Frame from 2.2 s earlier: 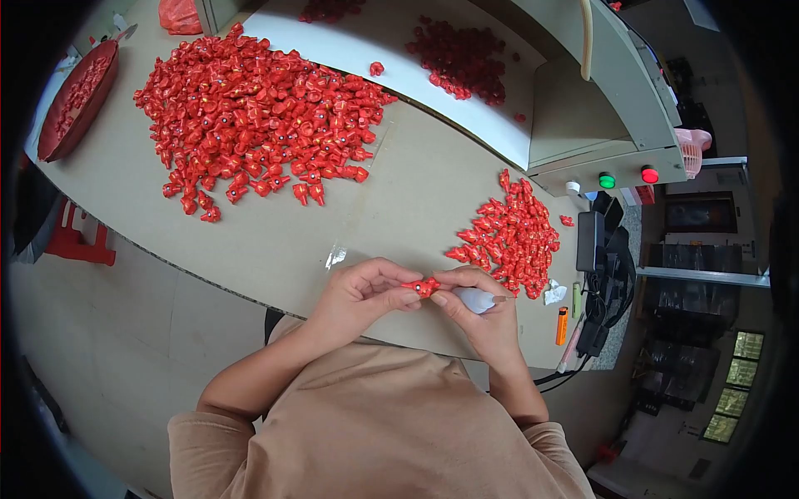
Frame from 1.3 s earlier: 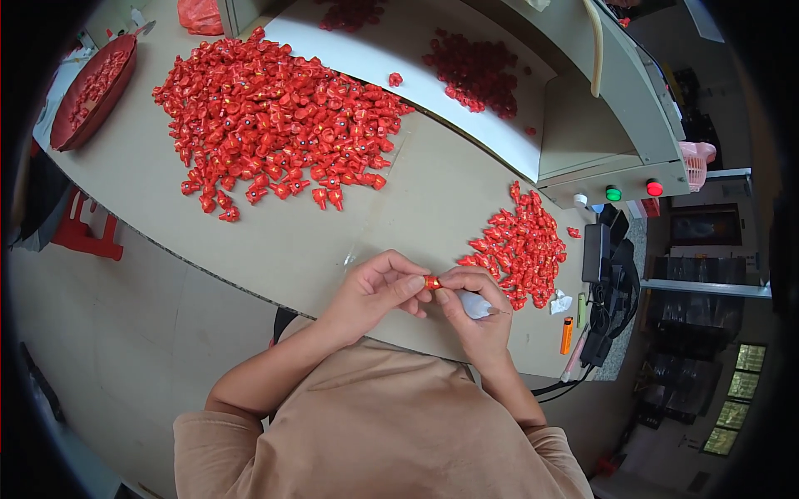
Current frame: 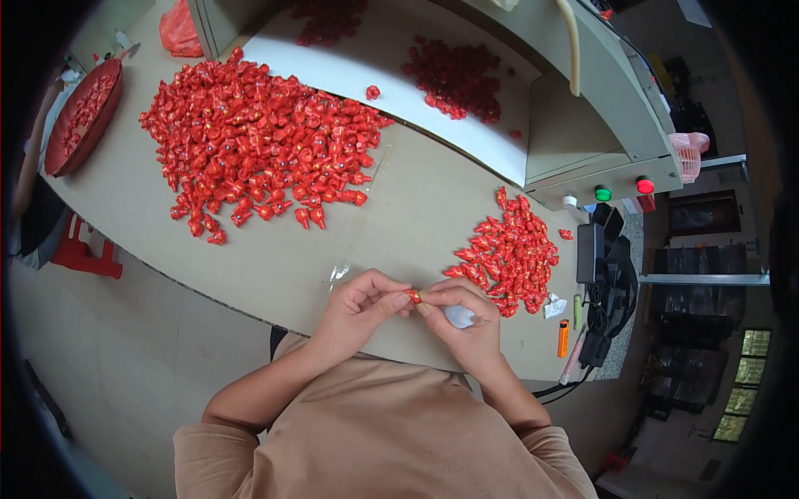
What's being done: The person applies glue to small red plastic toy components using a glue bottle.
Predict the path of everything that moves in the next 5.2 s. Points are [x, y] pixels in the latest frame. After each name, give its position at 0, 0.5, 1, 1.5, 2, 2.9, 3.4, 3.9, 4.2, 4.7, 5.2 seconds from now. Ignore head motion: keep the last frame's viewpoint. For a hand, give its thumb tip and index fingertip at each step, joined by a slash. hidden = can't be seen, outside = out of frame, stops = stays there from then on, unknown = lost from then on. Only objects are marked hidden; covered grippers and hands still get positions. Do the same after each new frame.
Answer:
small white glue bottle: [459, 316] [501, 333] [499, 336] [497, 334] stops
assembled red plastic toy: [413, 297] [454, 274] [445, 266] stops
small red plastic toy part: [372, 92] [372, 92] [368, 90] [416, 198] [405, 235] [401, 234] [403, 234] [401, 231] [399, 228] [398, 230] [401, 235]
left hand: [401, 298]/[407, 291] [440, 277]/[444, 263] [361, 88]/[357, 78] [413, 213]/[413, 185] [406, 250]/[402, 228] [405, 247]/[402, 224] [407, 252]/[407, 222] [405, 248]/[405, 218] [404, 244]/[401, 217] [401, 244]/[398, 217] [402, 249]/[398, 227]
right hand: [426, 308]/[427, 296] [482, 323]/[480, 305] [483, 329]/[478, 311] [475, 326]/[475, 312] [475, 321]/[473, 310] [467, 321]/[473, 310] stops

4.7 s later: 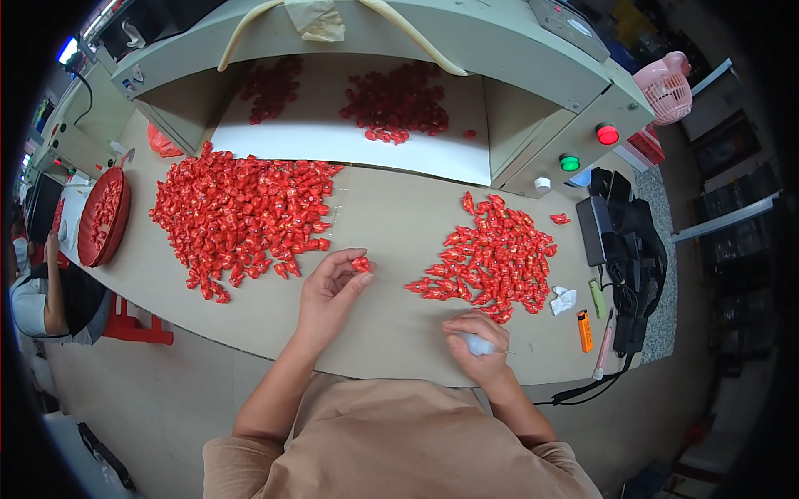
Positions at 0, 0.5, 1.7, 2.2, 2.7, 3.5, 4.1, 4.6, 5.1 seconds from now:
small white glue bottle: [478, 344] [480, 344] [433, 302] [425, 303] [426, 309] [426, 311] [423, 315] stops
small red plastic toy part: [361, 264] [364, 269] [370, 290] [372, 295] stops
left hand: [367, 277]/[362, 253] [371, 281]/[364, 261] [380, 298]/[379, 278] [385, 301]/[385, 286] [383, 299]/[389, 272] [380, 298]/[392, 270] [379, 298]/[393, 275] [378, 297]/[392, 272] [377, 297]/[392, 282]
right hand: [450, 335]/[451, 324] [451, 336]/[453, 325] [401, 300]/[400, 285] [396, 297]/[395, 287] [399, 300]/[399, 290] [402, 298]/[403, 289] [398, 300]/[400, 291] stops

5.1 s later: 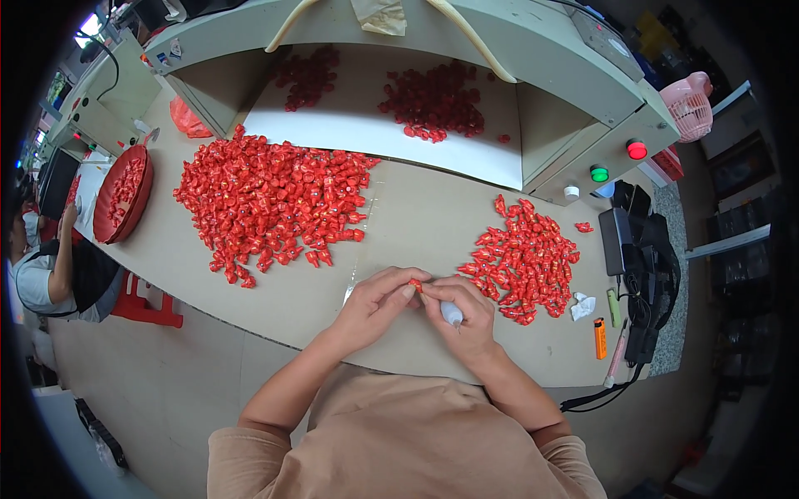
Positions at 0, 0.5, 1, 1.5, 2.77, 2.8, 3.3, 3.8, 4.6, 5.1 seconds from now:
small white glue bottle: [451, 312] [461, 308] [477, 306] [475, 307] [453, 298] [450, 296] [475, 276] [477, 292] [479, 293] [469, 298]
small red plastic toy part: [416, 284] [406, 270] hidden hidden [277, 103] stops
left hand: [410, 289]/[425, 276] [408, 281]/[415, 259] [290, 104]/[287, 92] [388, 125]/[392, 114] [363, 192]/[367, 184] [362, 193]/[367, 184] [372, 280]/[391, 269] [378, 279]/[394, 264] [383, 284]/[395, 261] [384, 290]/[400, 272]
right hand: [427, 296]/[431, 287] [435, 295]/[437, 284] [448, 295]/[450, 284] [443, 303]/[448, 286] [428, 299]/[436, 280] [426, 299]/[435, 279] [458, 283]/[468, 264] [485, 308]/[480, 277] [485, 308]/[482, 282] [470, 310]/[475, 284]

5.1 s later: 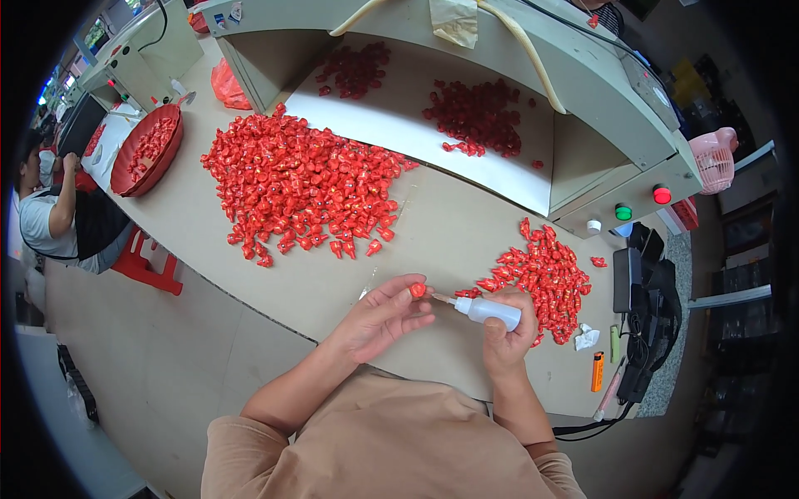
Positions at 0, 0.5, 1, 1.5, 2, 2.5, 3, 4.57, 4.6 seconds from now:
right hand: [490, 323]/[495, 300] [465, 323]/[485, 305] [460, 323]/[482, 306] [460, 323]/[482, 305] [463, 319]/[483, 305] [459, 318]/[483, 303] [461, 318]/[485, 304] [456, 316]/[477, 302] [456, 316]/[477, 302]

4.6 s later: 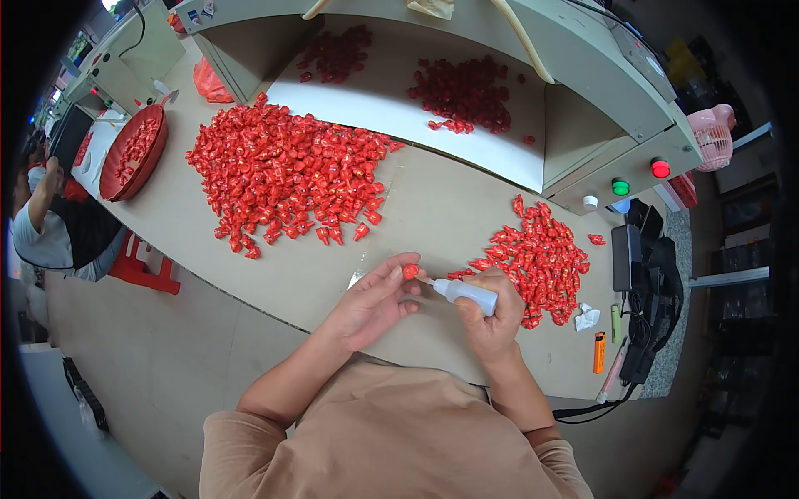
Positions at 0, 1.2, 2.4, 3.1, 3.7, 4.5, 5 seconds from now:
small white glue bottle: [467, 294] [472, 297] [446, 127] [478, 244] [477, 295] [454, 311] [464, 319]
pointed red plastic toy part: hidden [411, 268] [395, 261] [386, 257] [404, 276] [410, 284] [416, 293]
small red plastic toy part: hidden hidden hidden [436, 228] [429, 277] [414, 285] [425, 294]
right hand: [448, 300]/[470, 284] [451, 299]/[472, 288] [442, 130]/[439, 120] [437, 242]/[442, 226] [437, 288]/[440, 277] [427, 299]/[423, 287] [435, 308]/[433, 296]

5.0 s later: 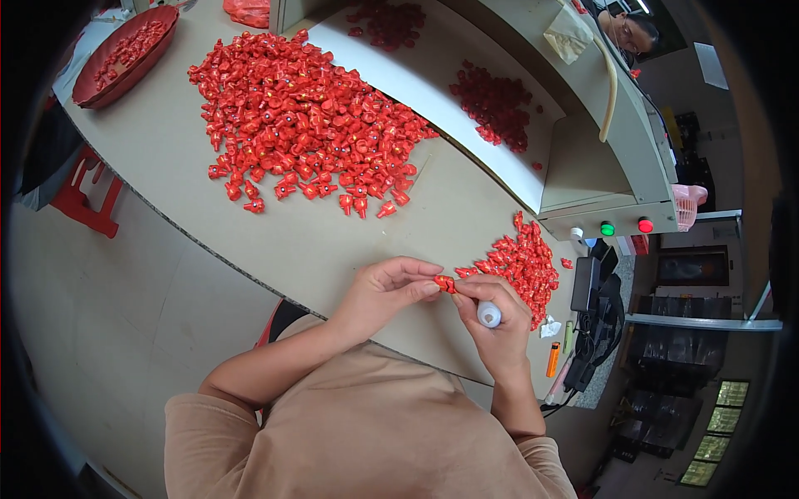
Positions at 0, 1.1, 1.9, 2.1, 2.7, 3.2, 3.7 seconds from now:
small white glue bottle: [488, 314] [489, 320] [489, 322] [489, 323] [493, 301] [488, 307] [481, 296]
left hand: [430, 284]/[440, 274] [431, 297]/[439, 289] [432, 297]/[439, 291] [432, 298]/[439, 290] [435, 291]/[440, 277] [430, 284]/[432, 287] [430, 283]/[430, 283]

